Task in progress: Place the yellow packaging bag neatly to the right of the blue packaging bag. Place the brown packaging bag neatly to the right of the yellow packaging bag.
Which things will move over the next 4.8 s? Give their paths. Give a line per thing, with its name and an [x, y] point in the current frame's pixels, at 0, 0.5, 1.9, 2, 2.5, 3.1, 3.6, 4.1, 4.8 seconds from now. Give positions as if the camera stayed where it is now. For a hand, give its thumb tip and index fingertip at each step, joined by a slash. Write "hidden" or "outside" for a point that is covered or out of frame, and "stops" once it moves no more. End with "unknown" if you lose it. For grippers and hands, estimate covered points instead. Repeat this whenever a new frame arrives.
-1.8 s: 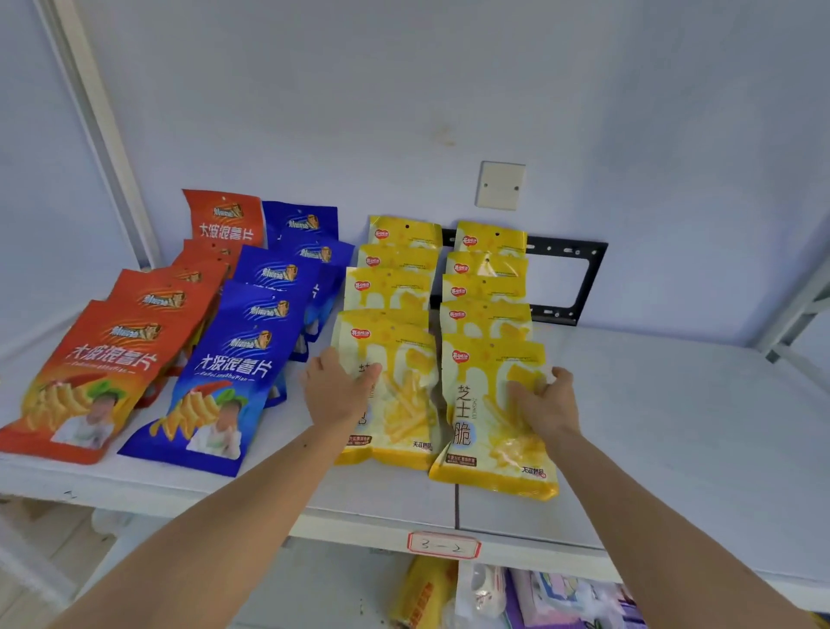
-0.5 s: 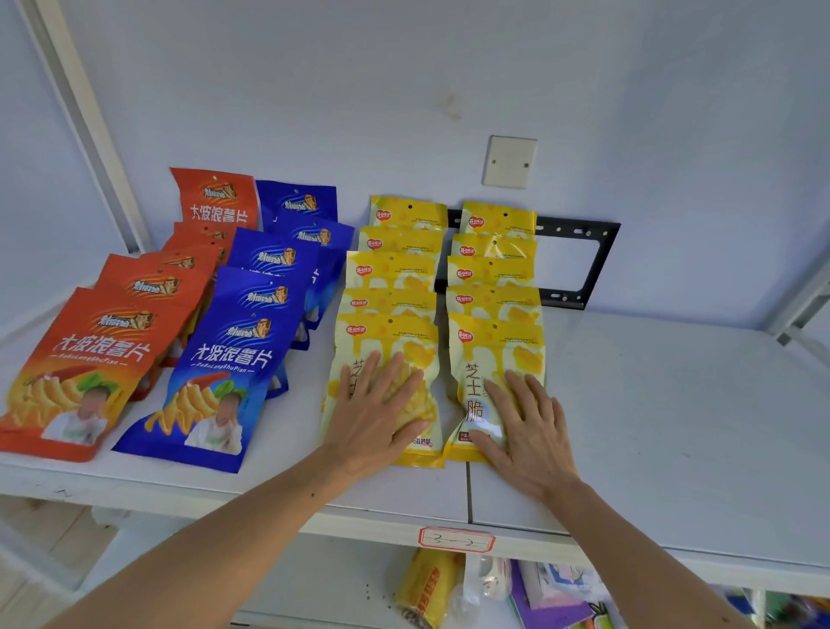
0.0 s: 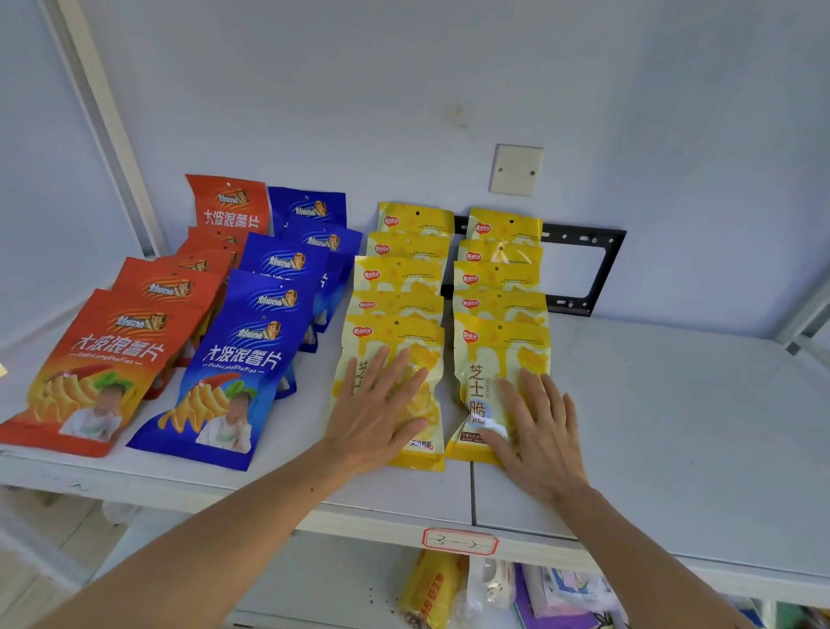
yellow snack bag: [501, 386] [483, 374] stops
left hand: [425, 413]/[419, 370] [452, 410]/[457, 376] outside outside outside outside outside outside outside
right hand: [485, 425]/[502, 384] [565, 428]/[555, 415] outside unknown

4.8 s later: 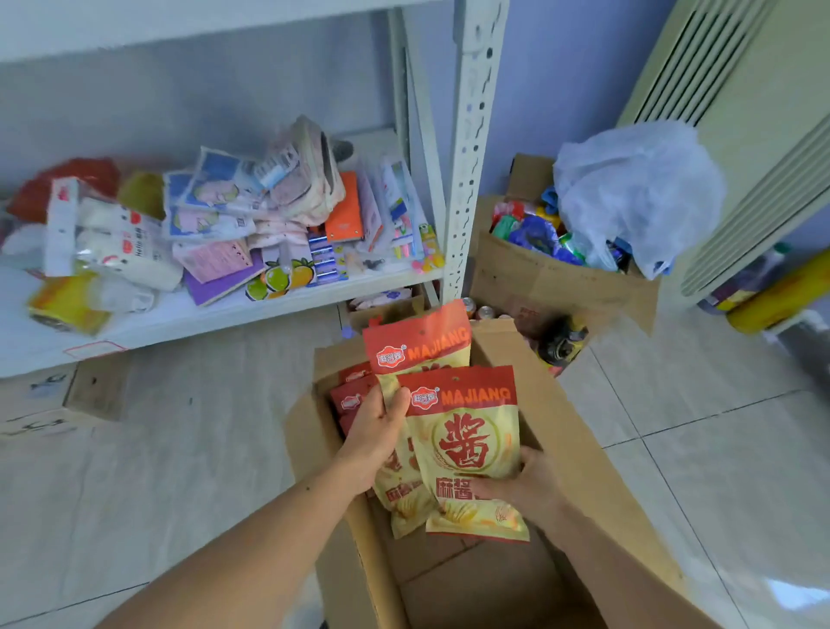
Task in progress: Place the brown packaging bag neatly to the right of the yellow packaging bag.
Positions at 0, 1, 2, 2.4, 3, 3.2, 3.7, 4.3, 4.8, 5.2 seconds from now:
brown Majiang chip bag: [467, 450] outside outside outside outside outside outside outside outside outside
brown Majiang chip bag: [418, 350] outside outside outside outside outside outside stops
right hand: [468, 496]/[482, 467] outside outside outside outside outside outside outside outside outside

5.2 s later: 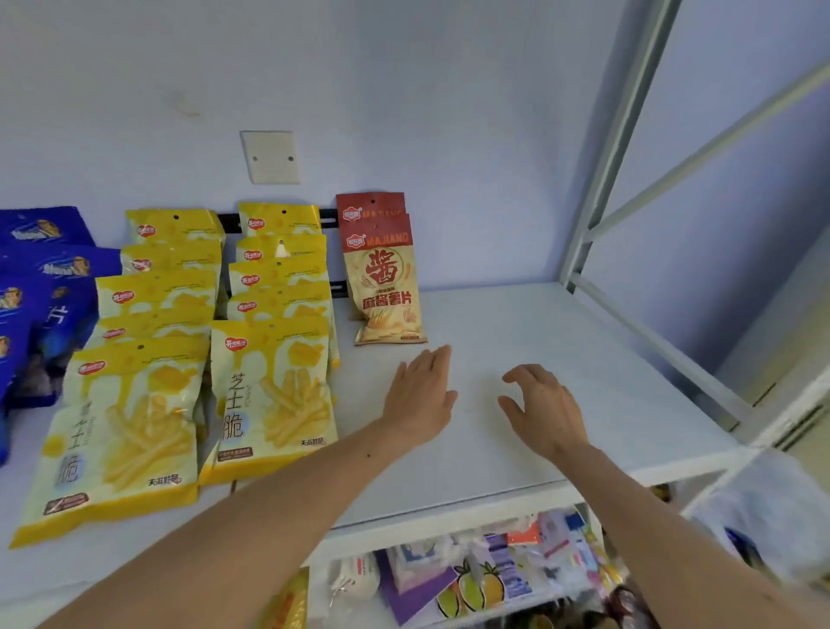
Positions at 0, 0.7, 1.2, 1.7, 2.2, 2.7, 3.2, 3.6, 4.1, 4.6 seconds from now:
brown Majiang chip bag: hidden outside outside outside outside outside outside outside outside [681, 588]
brown Majiang chip bag: hidden outside outside outside outside outside outside outside outside [607, 401]
left hand: [452, 386]/[444, 341] outside/[655, 608] outside outside outside outside outside outside outside [577, 418]/[604, 441]
right hand: [504, 392]/[506, 375] outside outside outside outside outside outside outside outside outside/[675, 603]

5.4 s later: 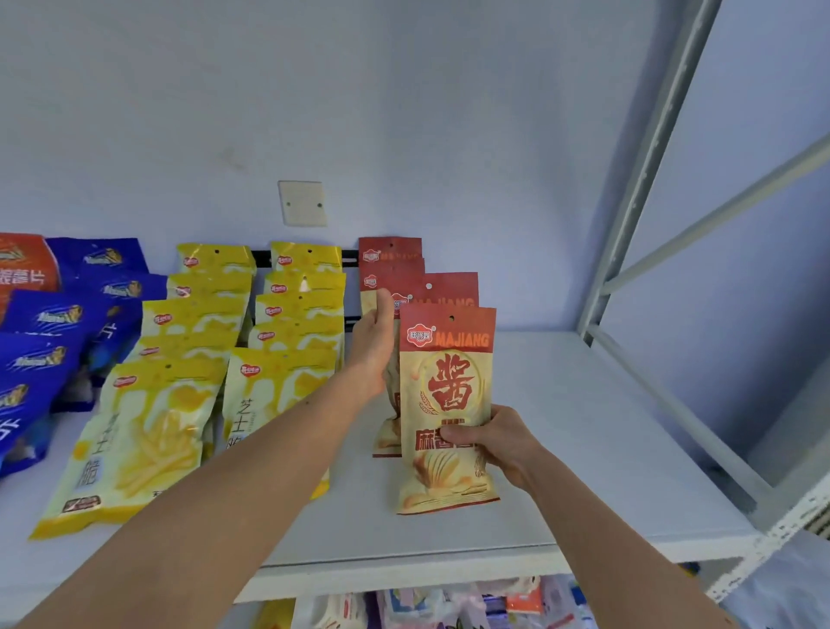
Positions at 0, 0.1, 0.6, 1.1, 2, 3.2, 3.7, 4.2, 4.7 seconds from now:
brown Majiang chip bag: [446, 406] [444, 394] [416, 390] [405, 381] [400, 376] [394, 365] stops
brown Majiang chip bag: [428, 293] [424, 286] [400, 301] stops
left hand: [388, 284]/[410, 313] [410, 284]/[404, 308] [402, 322]/[384, 317] [402, 319]/[355, 308] [393, 336]/[359, 312] outside/[611, 565] outside outside outside
right hand: [439, 441]/[445, 422] [435, 426]/[442, 410] [404, 405]/[416, 388] [395, 380]/[434, 368] [414, 372]/[444, 360] outside outside outside outside

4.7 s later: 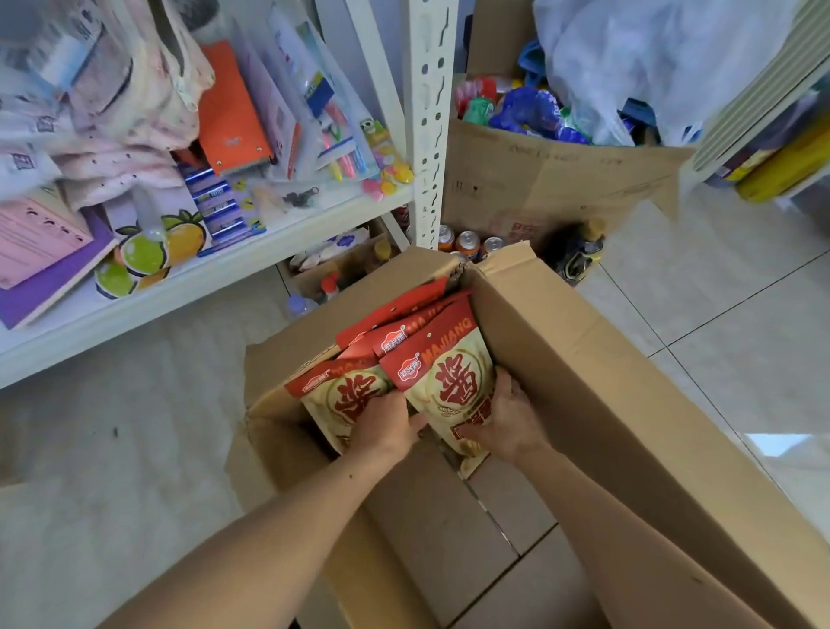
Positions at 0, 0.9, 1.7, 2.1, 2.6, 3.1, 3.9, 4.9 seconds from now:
brown Majiang chip bag: [449, 383] [462, 405] [560, 435] hidden hidden hidden hidden hidden
brown Majiang chip bag: [409, 331] [435, 345] outside hidden hidden hidden hidden hidden
left hand: [427, 409]/[414, 406] [444, 418]/[441, 398] [461, 432]/[486, 356] unknown
right hand: [455, 427]/[498, 366] [458, 440]/[482, 379] [505, 529]/[595, 339] unknown

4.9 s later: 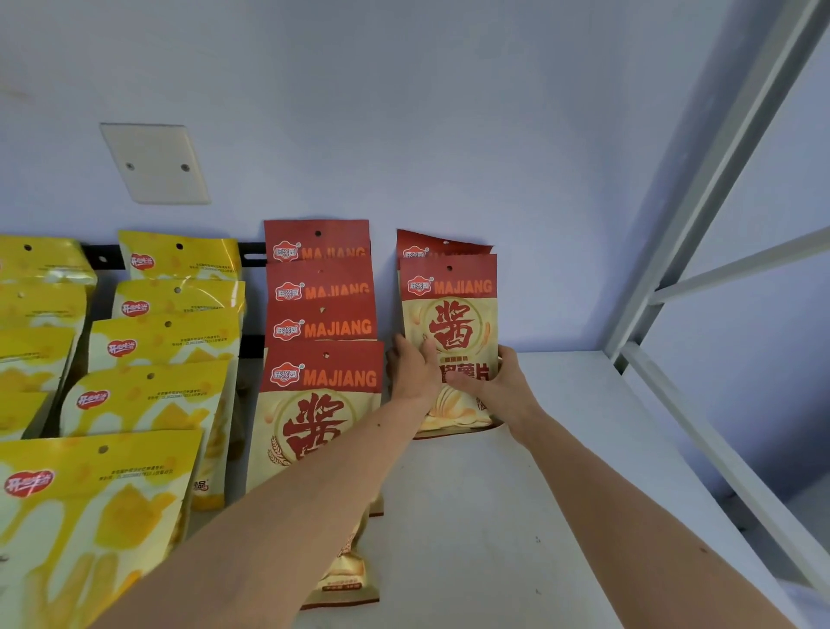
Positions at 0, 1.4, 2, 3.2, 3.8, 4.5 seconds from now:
brown Majiang chip bag: [451, 340] [445, 315] stops
brown Majiang chip bag: [438, 245] [447, 315] stops
left hand: [427, 338]/[408, 339] outside outside outside outside outside
right hand: [445, 375]/[481, 348] outside outside outside outside outside

